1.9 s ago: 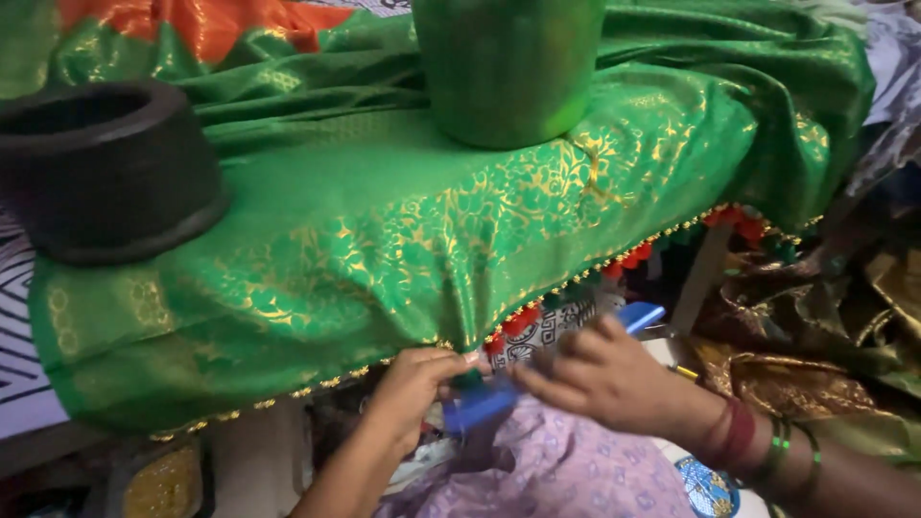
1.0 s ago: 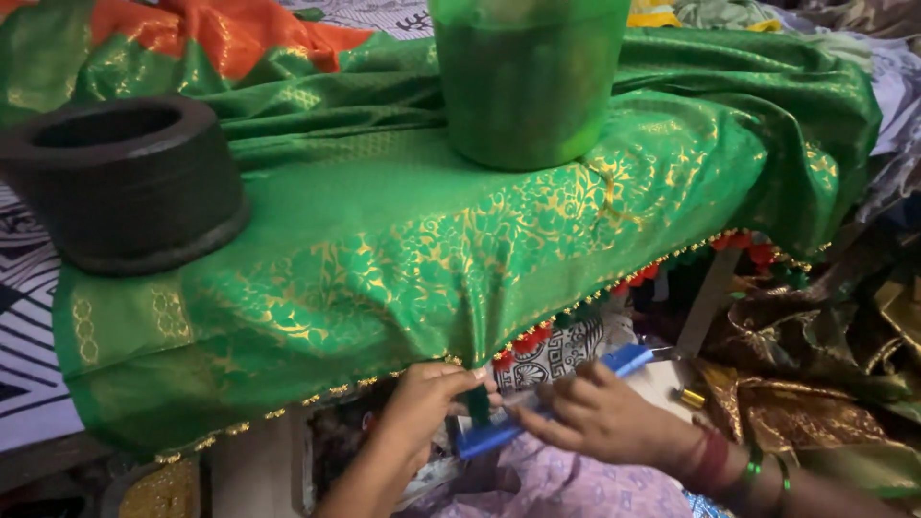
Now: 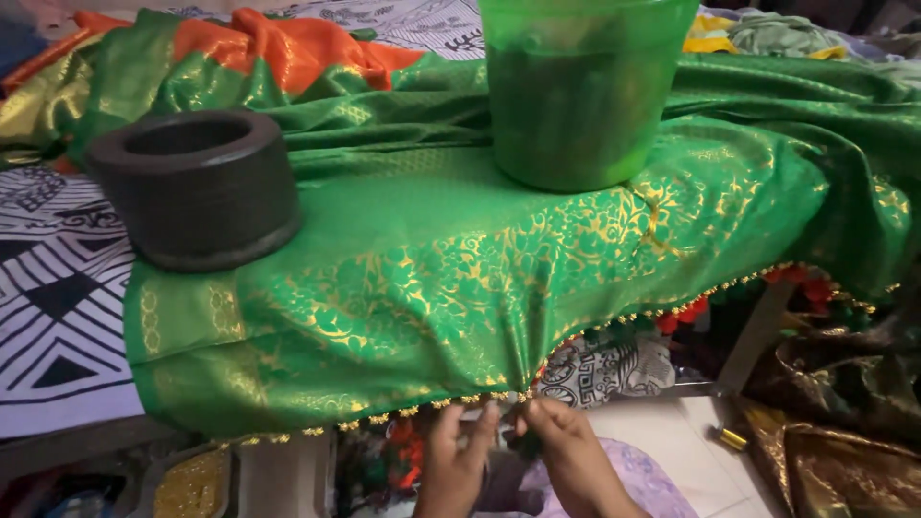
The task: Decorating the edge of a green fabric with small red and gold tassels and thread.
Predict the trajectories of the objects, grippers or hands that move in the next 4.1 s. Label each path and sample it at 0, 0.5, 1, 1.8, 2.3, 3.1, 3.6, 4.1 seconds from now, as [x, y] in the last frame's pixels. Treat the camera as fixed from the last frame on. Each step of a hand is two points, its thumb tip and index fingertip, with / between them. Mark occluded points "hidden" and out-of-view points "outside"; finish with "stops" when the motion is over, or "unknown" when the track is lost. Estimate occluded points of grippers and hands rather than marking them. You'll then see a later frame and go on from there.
blue plastic comb: hidden hidden hidden hidden outside [604, 436] [599, 389] [624, 453]
green thread tassel: [524, 436] [528, 424] [512, 443] [521, 440] [506, 424] [507, 434] [508, 424] [503, 422]
left hand: [498, 417]/[497, 405] [497, 411]/[504, 407] [506, 418]/[520, 416] [524, 426]/[525, 424] [513, 401]/[525, 406] [510, 401]/[524, 408] [507, 397]/[520, 406] [504, 397]/[513, 406]
right hand: [532, 407]/[523, 429] [548, 442]/[526, 457] [521, 476]/[515, 491] [531, 441]/[520, 448] outside [595, 443]/[559, 438] [585, 419]/[556, 403] [618, 444]/[612, 427]

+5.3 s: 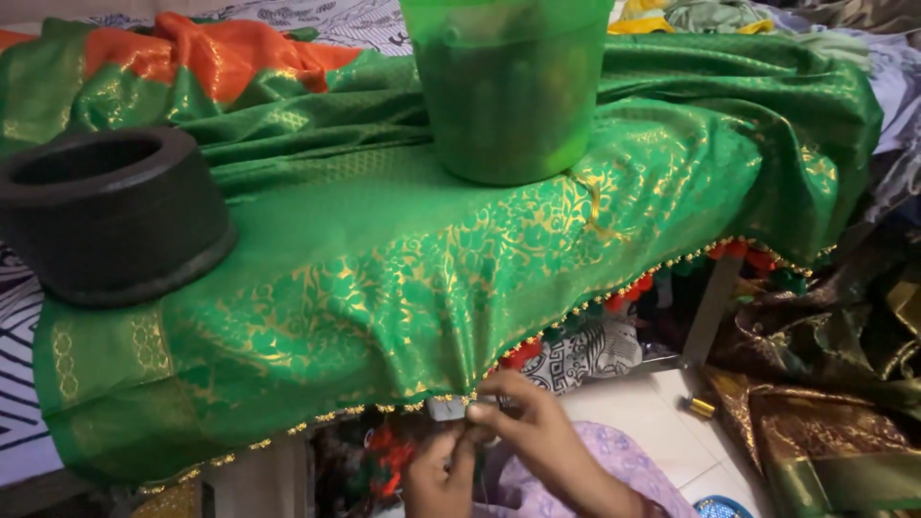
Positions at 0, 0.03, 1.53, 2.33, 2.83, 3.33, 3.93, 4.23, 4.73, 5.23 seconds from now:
green thread tassel: [469, 436] [469, 436] [495, 422] [489, 410] [499, 416] [477, 413] [478, 424] [486, 423] stops
gold thread strand: [594, 203] [594, 203] [594, 203] [594, 203] hidden hidden [471, 468] [467, 460] stops
left hand: [473, 434]/[477, 421] [473, 437]/[474, 422] [475, 411]/[490, 403] [482, 399]/[476, 406] [492, 403]/[489, 413] [460, 393]/[471, 389] [468, 405]/[482, 400] [470, 402]/[480, 399] [472, 400]/[483, 397] [476, 399]/[488, 400]
right hand: [477, 414]/[474, 401] [475, 414]/[473, 409] [504, 428]/[498, 418] [650, 268]/[641, 246] [516, 459]/[506, 435] [797, 391]/[776, 387] [499, 464]/[475, 419] [552, 465]/[544, 447] [487, 488]/[485, 487] [489, 487]/[488, 492]

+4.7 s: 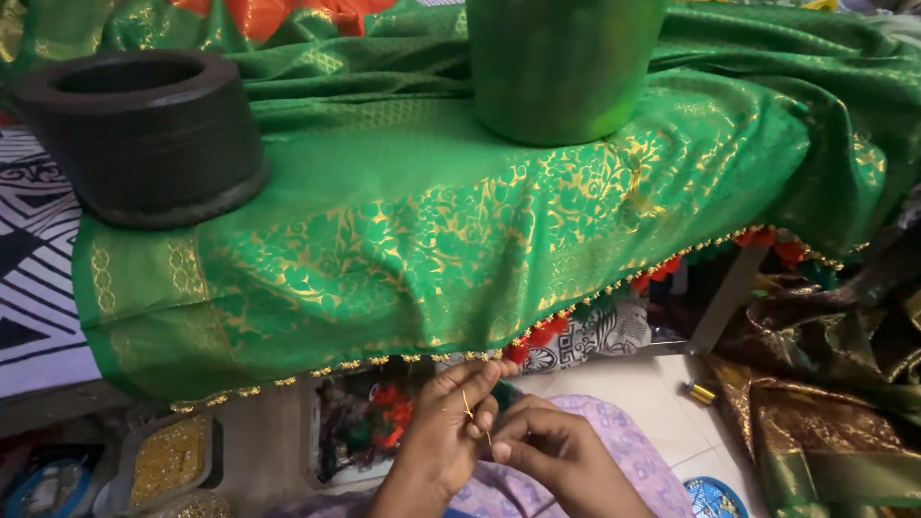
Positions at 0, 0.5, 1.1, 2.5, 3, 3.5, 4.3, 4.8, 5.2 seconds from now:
green thread tassel: [505, 393] [508, 394] [503, 395] [497, 389] [504, 382] [520, 385] [500, 388] [504, 390] [478, 390]
gold thread strand: [479, 424] [483, 425] [486, 430] [524, 441] hidden hidden [493, 435] [514, 367] [463, 355]
left hand: [489, 369]/[500, 367] [493, 369]/[504, 370] [491, 367]/[503, 367] [481, 363]/[494, 367] [489, 357]/[499, 360] [510, 358]/[519, 361] [491, 363]/[503, 363] [501, 363]/[510, 364] [493, 362]/[494, 354]
right hand: [499, 456]/[496, 455] [500, 456]/[499, 460] [511, 471]/[520, 452] [675, 476]/[655, 489] outside/[687, 503] outside [505, 446]/[511, 411] [553, 373]/[542, 363] [500, 363]/[477, 355]

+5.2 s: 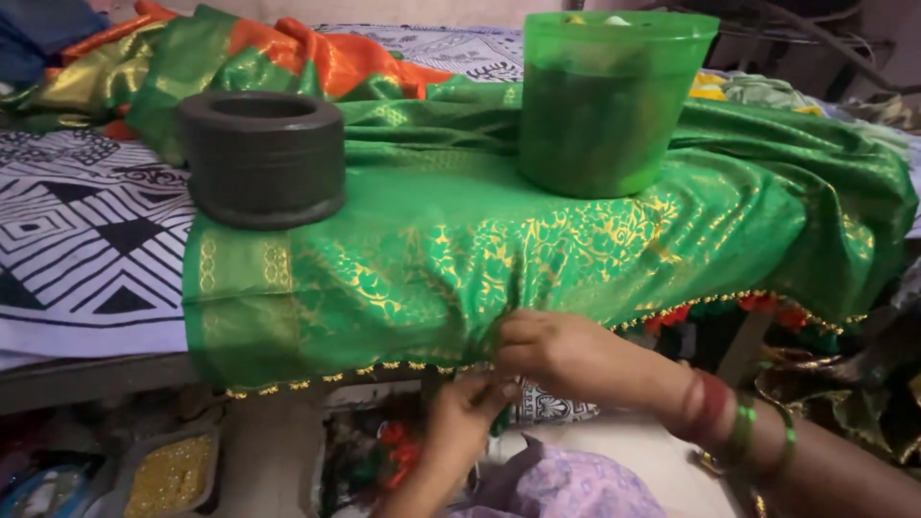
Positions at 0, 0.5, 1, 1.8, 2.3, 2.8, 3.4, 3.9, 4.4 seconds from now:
gold thread strand: [492, 377] [507, 382] [520, 386] [530, 402] [526, 409] [531, 415] [529, 405] [527, 397] hidden
left hand: [515, 393]/[516, 387] [506, 394]/[503, 370] [509, 398]/[513, 392] [512, 402]/[514, 397] [511, 402]/[514, 404] [510, 402]/[512, 399] [520, 404]/[513, 392] [508, 411]/[508, 400] [507, 410]/[509, 391]
right hand: [526, 382]/[507, 373] [507, 359]/[501, 355] [544, 391]/[537, 376] [588, 415]/[579, 414] [546, 404]/[545, 378] [563, 430]/[548, 418] [520, 375]/[517, 372] [564, 413]/[547, 395] [517, 383]/[506, 373]

